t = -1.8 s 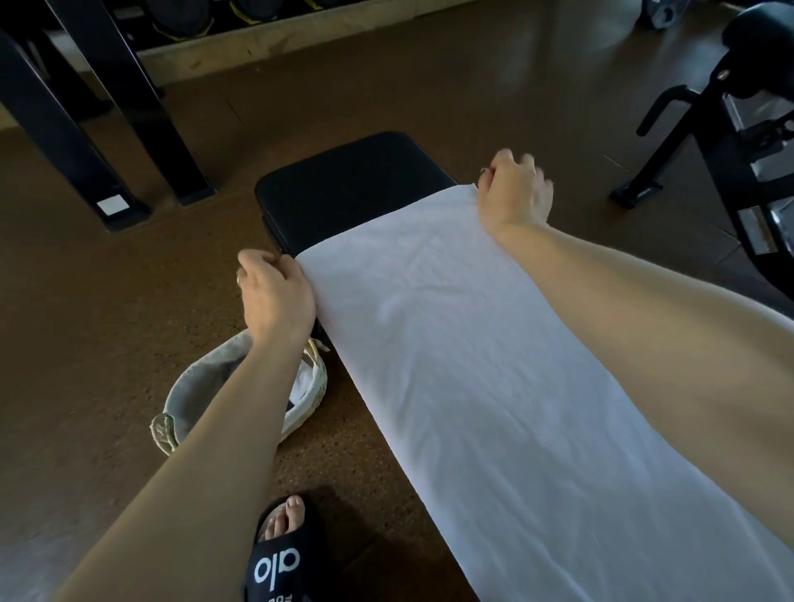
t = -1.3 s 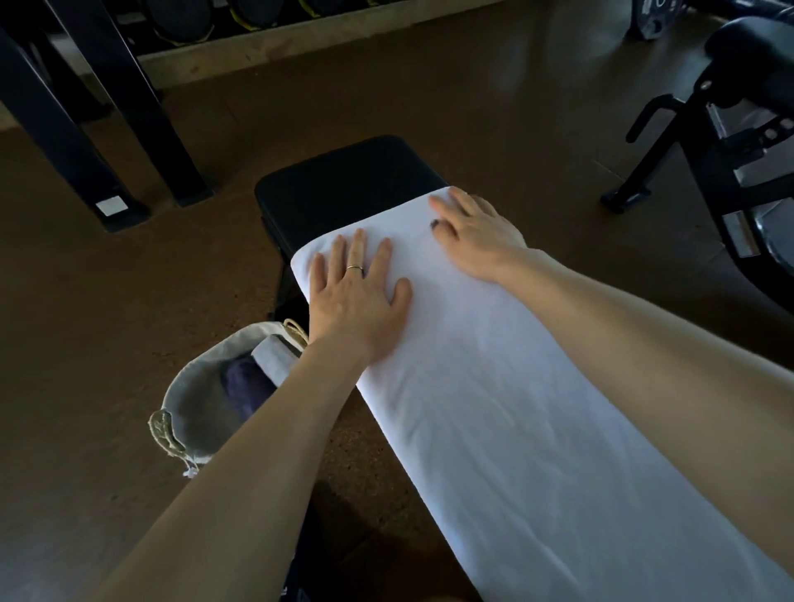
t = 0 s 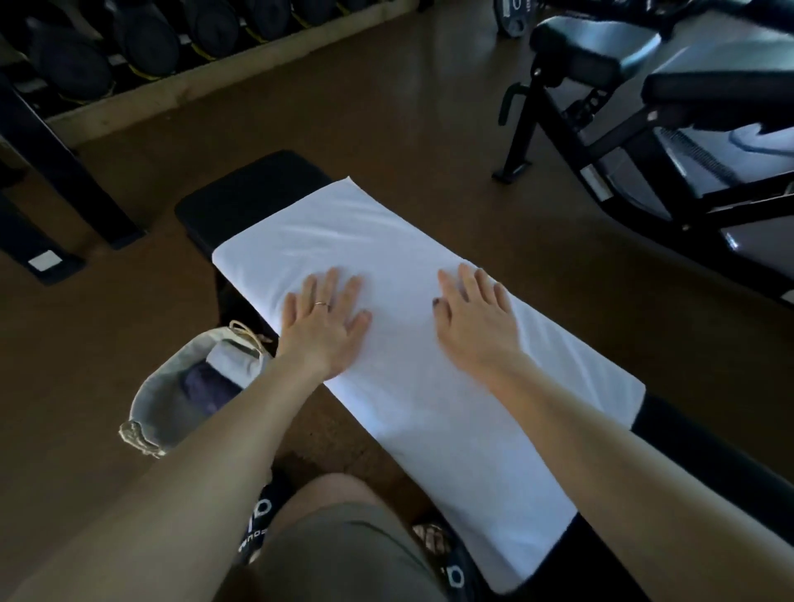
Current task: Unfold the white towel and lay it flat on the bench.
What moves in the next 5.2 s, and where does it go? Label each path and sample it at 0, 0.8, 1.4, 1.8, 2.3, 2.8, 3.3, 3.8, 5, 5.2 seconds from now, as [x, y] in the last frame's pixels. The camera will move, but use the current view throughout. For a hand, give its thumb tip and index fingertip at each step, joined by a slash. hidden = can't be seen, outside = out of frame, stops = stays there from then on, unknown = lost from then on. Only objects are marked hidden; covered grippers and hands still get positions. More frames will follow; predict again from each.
white towel: [416, 348] [416, 348] [416, 348] [416, 348] [416, 348] [411, 337] [409, 341] [412, 342] [385, 327] [385, 328]
left hand: [364, 309]/[352, 275] [519, 409]/[498, 351] [428, 395]/[422, 342] [392, 412]/[390, 361] [341, 365]/[331, 322] [327, 310]/[314, 275] [278, 263]/[258, 237] [310, 254]/[291, 224] [310, 252]/[283, 224] [311, 253]/[284, 225]
right hand: [442, 299]/[446, 271] [539, 359]/[554, 321] [445, 460]/[448, 392] [486, 548]/[465, 459] [423, 485]/[429, 410] [383, 336]/[387, 298] [364, 286]/[368, 253] [347, 275]/[349, 245] [316, 197]/[313, 181] [319, 189]/[324, 171]

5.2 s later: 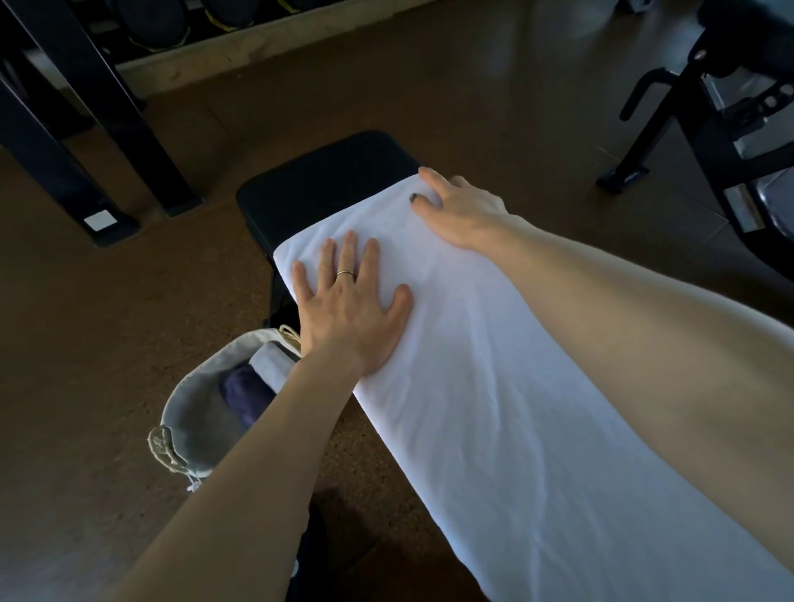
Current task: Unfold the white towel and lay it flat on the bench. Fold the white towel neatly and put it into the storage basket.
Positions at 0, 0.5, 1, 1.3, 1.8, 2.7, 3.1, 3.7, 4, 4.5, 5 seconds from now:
white towel: [484, 391] [480, 378] [489, 398] [495, 405] [514, 408] [544, 427] [550, 440] [540, 448] [557, 473] [593, 512] [620, 539]
left hand: [405, 282]/[372, 235] [332, 247]/[308, 215] [435, 272]/[416, 231] [446, 268]/[423, 224] [530, 350]/[503, 295] outside outside outside outside outside outside
right hand: [421, 191]/[427, 166] [384, 210]/[376, 184] [467, 249]/[470, 219] [511, 244]/[530, 230] [610, 340]/[620, 299] outside outside outside outside outside outside

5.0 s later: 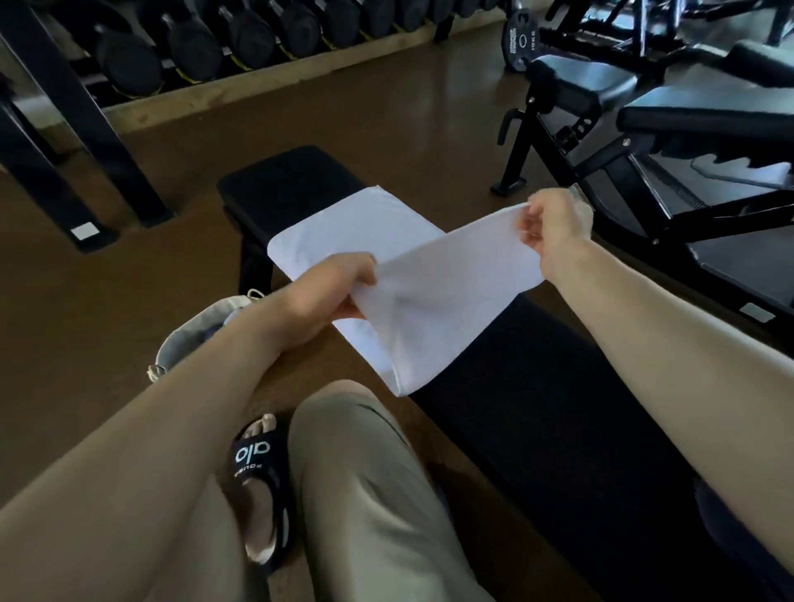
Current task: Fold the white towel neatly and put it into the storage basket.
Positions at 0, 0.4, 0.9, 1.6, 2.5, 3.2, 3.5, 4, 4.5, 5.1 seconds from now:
white towel: [416, 292] [381, 262] [380, 273] [375, 263] [377, 275] [377, 274] [377, 273] [377, 274] [369, 255] [338, 152]
left hand: [378, 276]/[371, 284] [286, 218]/[296, 222] [270, 233]/[275, 235] [260, 217]/[260, 221] [267, 236]/[276, 239] [265, 233]/[273, 238] [266, 230]/[270, 234] [268, 233]/[271, 237] [258, 213]/[259, 217] [216, 72]/[217, 77]
right hand: [530, 219]/[528, 202] [421, 155]/[423, 155] [386, 178]/[389, 185] [389, 164]/[393, 175] [383, 179]/[383, 186] [381, 189]/[383, 187] [380, 181]/[381, 181] [377, 186]/[376, 184] [386, 160]/[388, 153] [444, 50]/[435, 53]

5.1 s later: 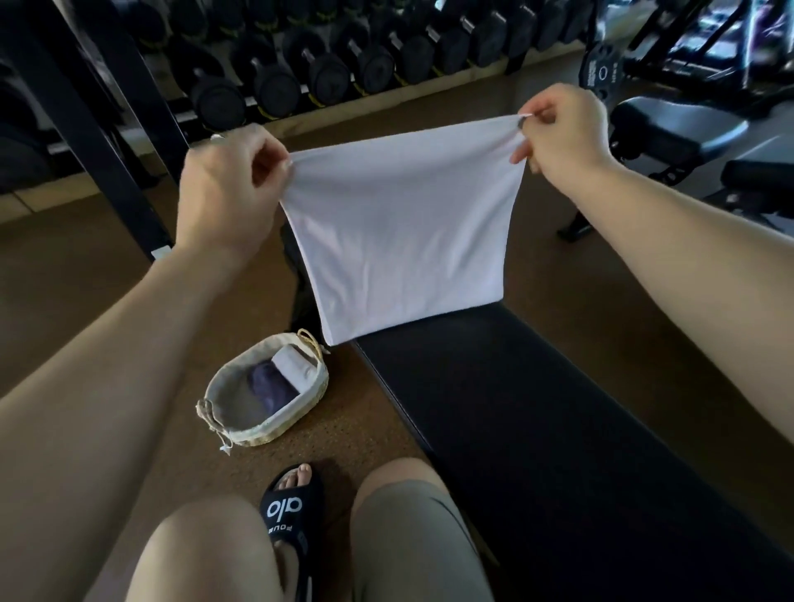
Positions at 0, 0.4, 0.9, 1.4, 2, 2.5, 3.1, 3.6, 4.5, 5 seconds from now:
white towel: [403, 230] [393, 210] [375, 187] [434, 323] [438, 377] [438, 371] [442, 375] [453, 370] [499, 393] [478, 382]
left hand: [287, 157]/[287, 159] [255, 136]/[262, 145] [246, 113]/[255, 119] [366, 370]/[370, 373] [326, 407]/[325, 410] [326, 398]/[326, 402] [559, 503]/[524, 454] [527, 459]/[526, 454] [477, 431]/[464, 453] [408, 385]/[395, 404]
right hand: [532, 121]/[521, 125] [544, 107]/[522, 108] [505, 102]/[488, 108] [558, 358]/[552, 361] [537, 463]/[532, 472] [534, 436]/[530, 446] [535, 333]/[560, 300] [560, 315]/[554, 309] [601, 309]/[596, 305] [518, 286]/[516, 289]

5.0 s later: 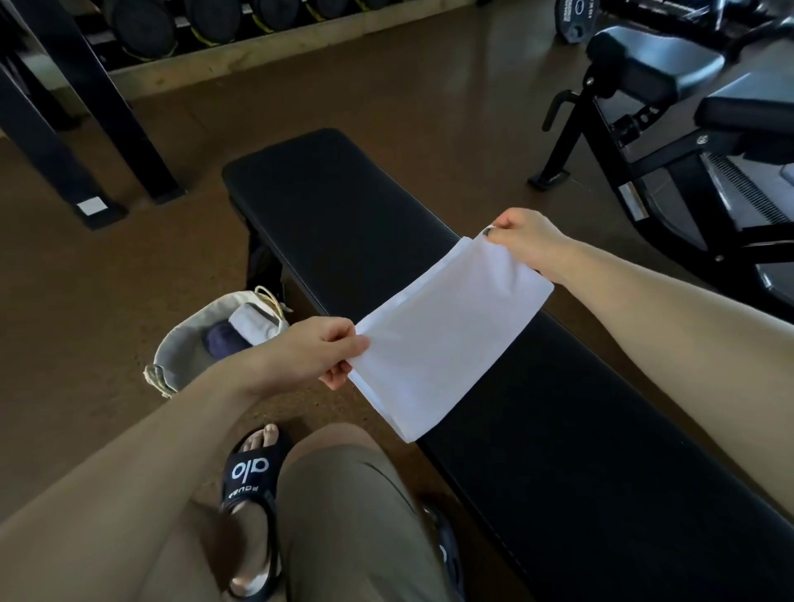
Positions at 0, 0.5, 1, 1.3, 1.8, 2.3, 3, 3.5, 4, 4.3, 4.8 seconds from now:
white towel: [447, 333] [433, 337] [436, 334] [437, 334] [438, 333] [439, 335] [437, 332] [430, 331] stops
left hand: [370, 338]/[356, 359] [353, 337]/[342, 358] [360, 331]/[351, 332] [359, 338]/[354, 332] [356, 342]/[358, 331] [352, 341]/[352, 336] [352, 327]/[353, 326] [348, 331]/[348, 332] [347, 330]/[344, 333] [344, 331]/[344, 329] [331, 331]/[338, 330]
right hand: [489, 230]/[487, 234] [473, 232]/[476, 243] [481, 243]/[457, 240] [474, 250]/[463, 247] [480, 248]/[476, 242] [469, 246]/[471, 247] [478, 232]/[468, 234] [473, 232]/[470, 229] [468, 230]/[468, 230] [471, 228]/[472, 222] [450, 294]/[449, 262]

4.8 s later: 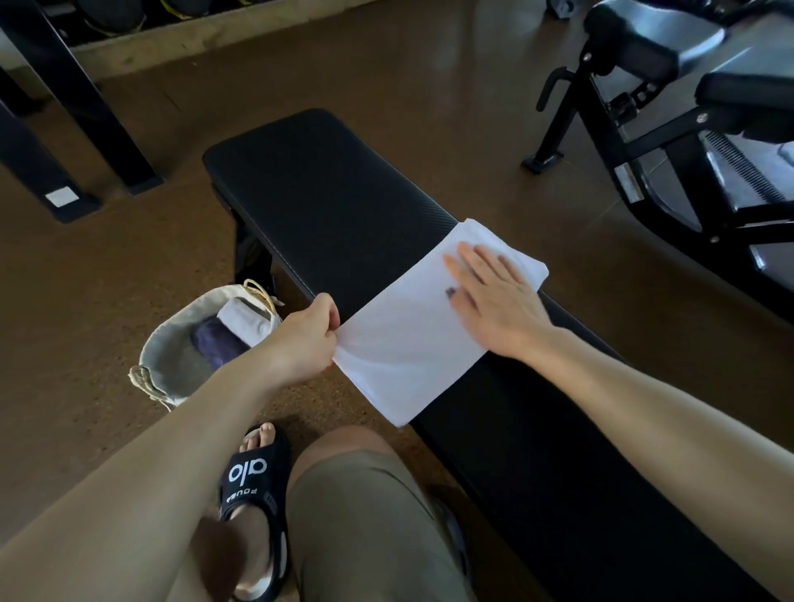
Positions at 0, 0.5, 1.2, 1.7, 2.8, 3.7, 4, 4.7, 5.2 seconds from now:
white towel: [434, 323] [435, 322] [433, 322] [435, 328] [439, 332] [442, 318] [438, 318] [438, 315] [445, 311]
left hand: [331, 328]/[338, 327] [338, 329]/[339, 327] [337, 322]/[337, 328] [433, 257]/[420, 252] [397, 278]/[433, 243] [363, 336]/[338, 318] [334, 334]/[345, 331] [372, 337]/[366, 353] [387, 352]/[419, 322]
right hand: [455, 286]/[451, 251] [435, 286]/[437, 249] [475, 224]/[468, 220] [465, 213]/[461, 213] [463, 213]/[470, 211] [402, 444]/[393, 387] [408, 419]/[399, 392] [451, 359]/[449, 356] [466, 348]/[461, 348]

